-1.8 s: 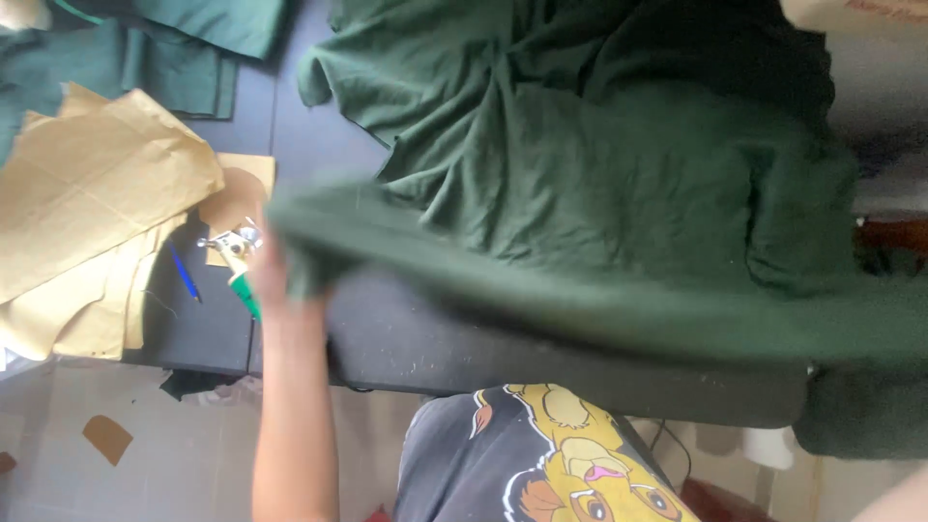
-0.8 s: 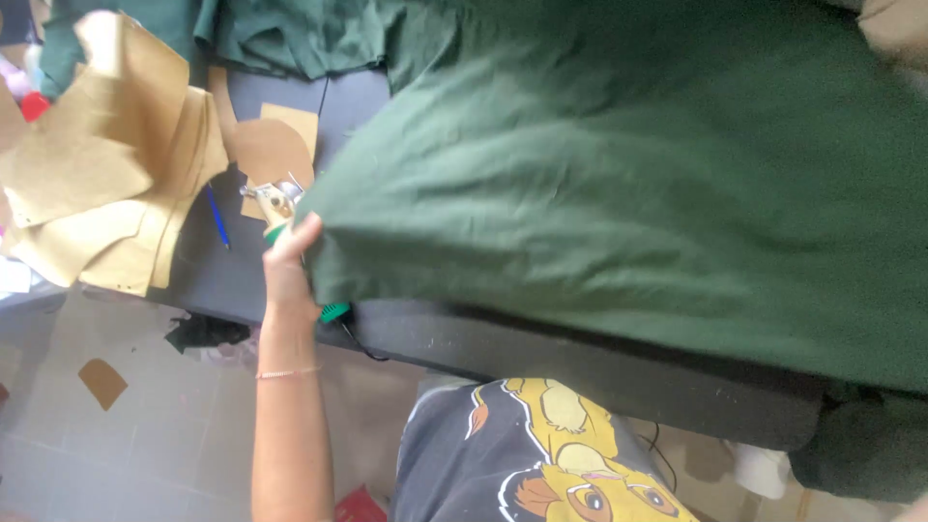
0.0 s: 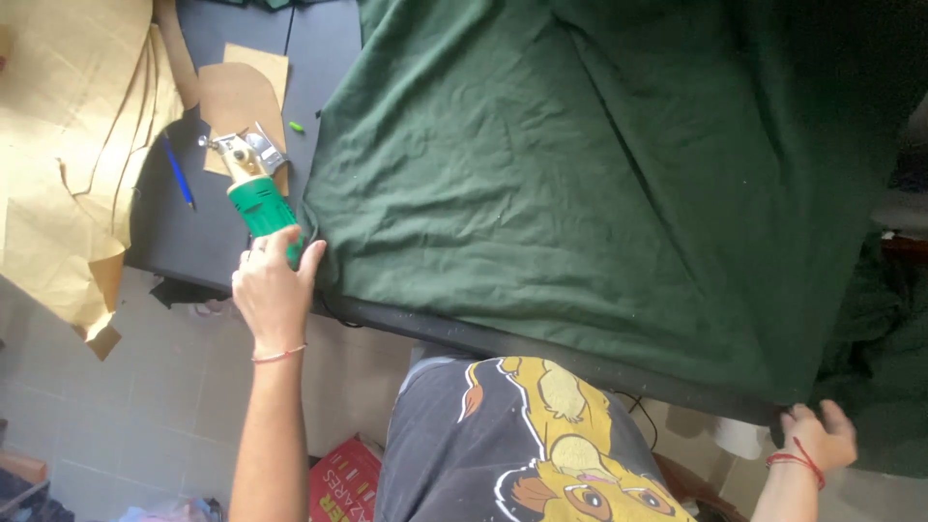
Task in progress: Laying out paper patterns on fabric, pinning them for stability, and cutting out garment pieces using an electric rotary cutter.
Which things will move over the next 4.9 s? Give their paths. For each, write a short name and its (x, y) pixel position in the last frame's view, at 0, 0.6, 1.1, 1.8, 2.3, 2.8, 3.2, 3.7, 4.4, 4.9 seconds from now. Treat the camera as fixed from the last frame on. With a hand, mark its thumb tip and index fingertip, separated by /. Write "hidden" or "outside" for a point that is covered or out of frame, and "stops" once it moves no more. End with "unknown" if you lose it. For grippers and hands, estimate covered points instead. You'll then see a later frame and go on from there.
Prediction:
large dark green fabric: (594, 188) (589, 159) (604, 178) (582, 179) (582, 179) (572, 177) (592, 188) (561, 147) stops
green electric rotary cutter: (258, 200) (258, 200) (258, 200) (258, 200) (208, 196) (196, 215) stops
left hand: (316, 245)/(291, 229) (390, 20)/outside outside (326, 230)/(327, 192) (229, 213)/(228, 183) (329, 253)/(291, 241) (324, 257)/(292, 271) (371, 277)/(384, 257) (379, 280)/(344, 250) (533, 229)/(527, 183)
right hand: (801, 404)/(832, 399) (820, 125)/(844, 108) outside (727, 268)/(734, 253) (750, 357)/(769, 340) (795, 385)/(790, 388) (818, 396)/(814, 405) (770, 395)/(801, 384) (423, 375)/(400, 360) (553, 290)/(566, 249)

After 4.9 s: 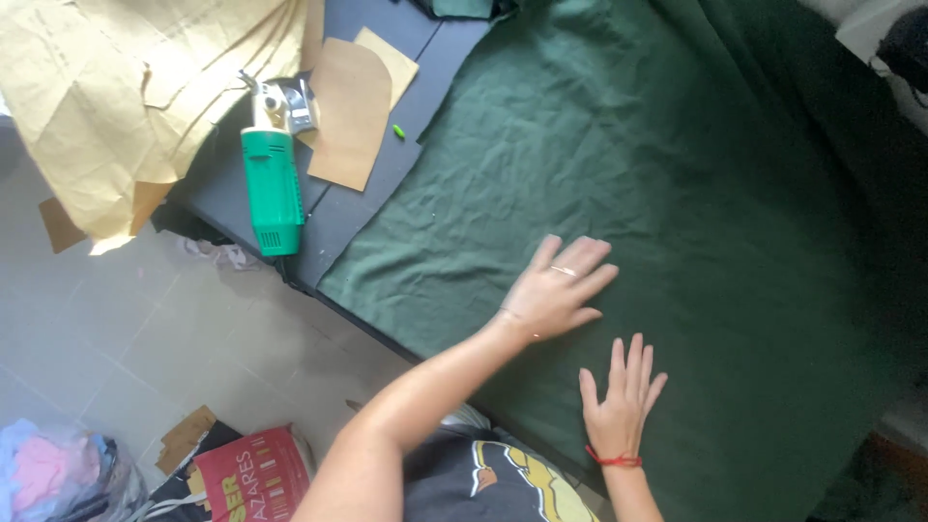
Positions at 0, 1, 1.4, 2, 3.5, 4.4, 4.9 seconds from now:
small green tailor's chalk: (399, 132) (399, 132) (367, 132) (308, 132) hidden hidden hidden
trouser paper pattern with folded corner: (72, 123) (72, 123) (72, 123) (10, 26) outside outside (45, 4)
stack of tan paper patterns: (203, 58) (203, 58) (203, 58) (203, 58) outside (220, 10) (218, 27)
left hand: (591, 310)/(608, 268) (368, 285)/(356, 253) (162, 150)/(159, 153) (25, 138)/outside outside (76, 127)/(85, 130) (69, 135)/(76, 135)
right hand: (585, 374)/(615, 341) (508, 321)/(522, 293) (391, 137)/(378, 118) (319, 127)/(331, 111) (176, 82)/(182, 66) (199, 103)/(210, 120) (191, 117)/(203, 136)

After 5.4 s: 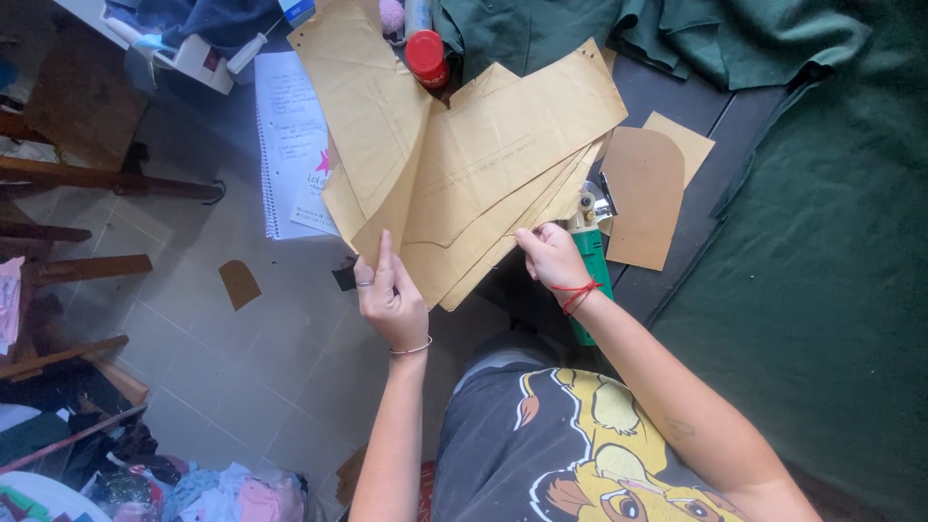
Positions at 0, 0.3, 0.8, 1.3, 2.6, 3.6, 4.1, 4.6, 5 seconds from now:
trouser paper pattern with pocket cutout: hidden hidden hidden (520, 192) (889, 423) (875, 425) (887, 425) (878, 418) (878, 418)
trouser paper pattern with folded corner: (362, 123) (369, 130) (371, 131) (349, 100) (502, 209) stops
stack of tan paper patterns: (515, 160) (518, 155) (529, 151) (464, 113) (496, 126) stops
left hand: (391, 264)/(391, 243) (429, 258)/(423, 234) (488, 249)/(472, 221) (396, 197)/(399, 185) (755, 387)/(781, 391) (733, 390)/(765, 392) (764, 403)/(785, 412) (898, 489)/outside outside
right hand: (521, 230)/(518, 241) (523, 231)/(519, 239) (524, 228)/(517, 229) (561, 212)/(578, 197) outside outside outside outside outside

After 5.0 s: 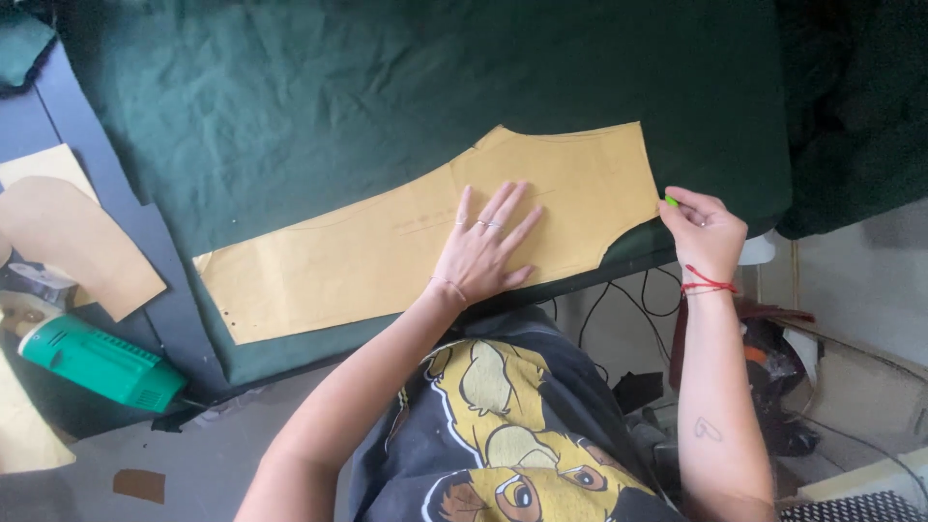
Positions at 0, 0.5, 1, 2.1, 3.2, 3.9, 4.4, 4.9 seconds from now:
left hand: (533, 267)/(546, 206) (604, 247)/(635, 163) (592, 247)/(644, 194) (580, 267)/(652, 201) (527, 244)/(505, 152) (323, 317)/(247, 281) (329, 317)/(227, 278) (326, 317)/(229, 279)
right hand: (661, 204)/(670, 187) (642, 128)/(647, 124) (665, 222)/(668, 214) (641, 226)/(648, 219) (598, 139)/(595, 124) (229, 257)/(220, 252) (288, 231)/(286, 228) (434, 173)/(430, 158)

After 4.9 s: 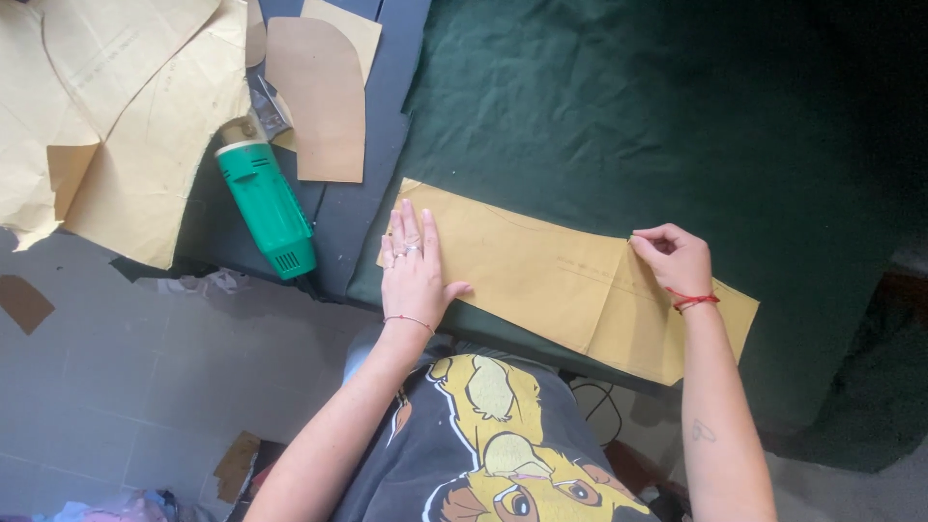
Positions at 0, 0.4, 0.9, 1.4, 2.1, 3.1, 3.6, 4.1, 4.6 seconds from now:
wide trouser paper pattern: (162, 152) (162, 152) (162, 152) (162, 152) (162, 152) (162, 152) (162, 152) (228, 16) (810, 67)
left hand: (466, 290)/(428, 212) (468, 293)/(430, 222) (442, 291)/(430, 279) (420, 280)/(422, 255) (386, 260)/(405, 261) (393, 265)/(409, 265) (219, 218)/(220, 187) (343, 191)/(373, 189) (573, 142)/(602, 145)
right hand: (631, 243)/(635, 230) (659, 225)/(658, 221) (379, 259)/(377, 252) (415, 180)/(412, 172) (495, 317)/(496, 309) (672, 392)/(671, 387) (600, 302)/(591, 292) (519, 256)/(507, 224) (786, 240)/(785, 228)

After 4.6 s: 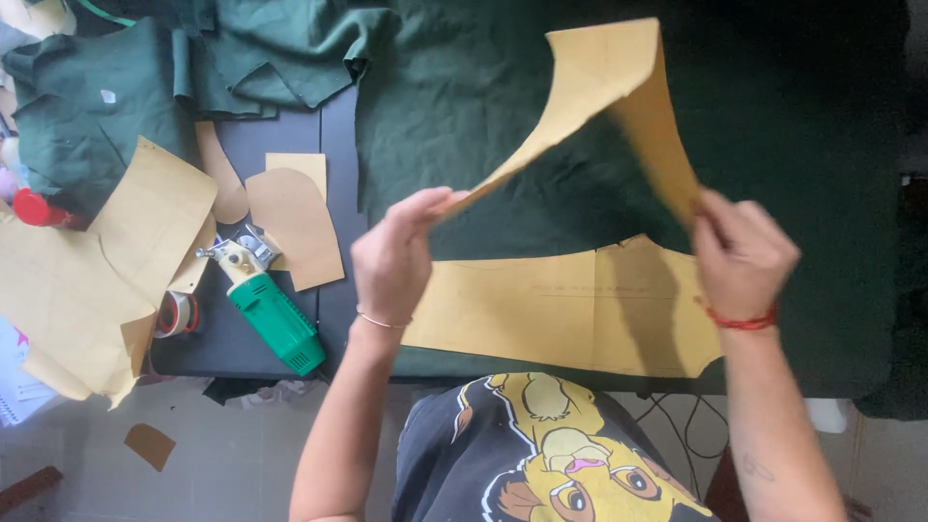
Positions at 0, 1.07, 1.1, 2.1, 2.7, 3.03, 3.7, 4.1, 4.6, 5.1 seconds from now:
wide trouser paper pattern: (609, 80) (585, 171) (587, 170) (565, 176) (545, 188) stops
left hand: (430, 213)/(449, 208) (439, 214)/(449, 214) (438, 214)/(449, 214) (605, 189)/(617, 163) (653, 195)/(667, 145) (757, 213)/(771, 154) (762, 215)/(774, 155) (644, 170)/(659, 133) (630, 188)/(628, 139) (600, 187)/(583, 138)
right hand: (700, 211)/(689, 203) (727, 221)/(713, 202) (727, 221)/(712, 202) (716, 220)/(705, 202) (810, 199)/(820, 187) (795, 151)/(799, 140) (780, 203)/(777, 200) (777, 158)/(782, 145) (722, 143)/(724, 129) (744, 120)/(738, 112)

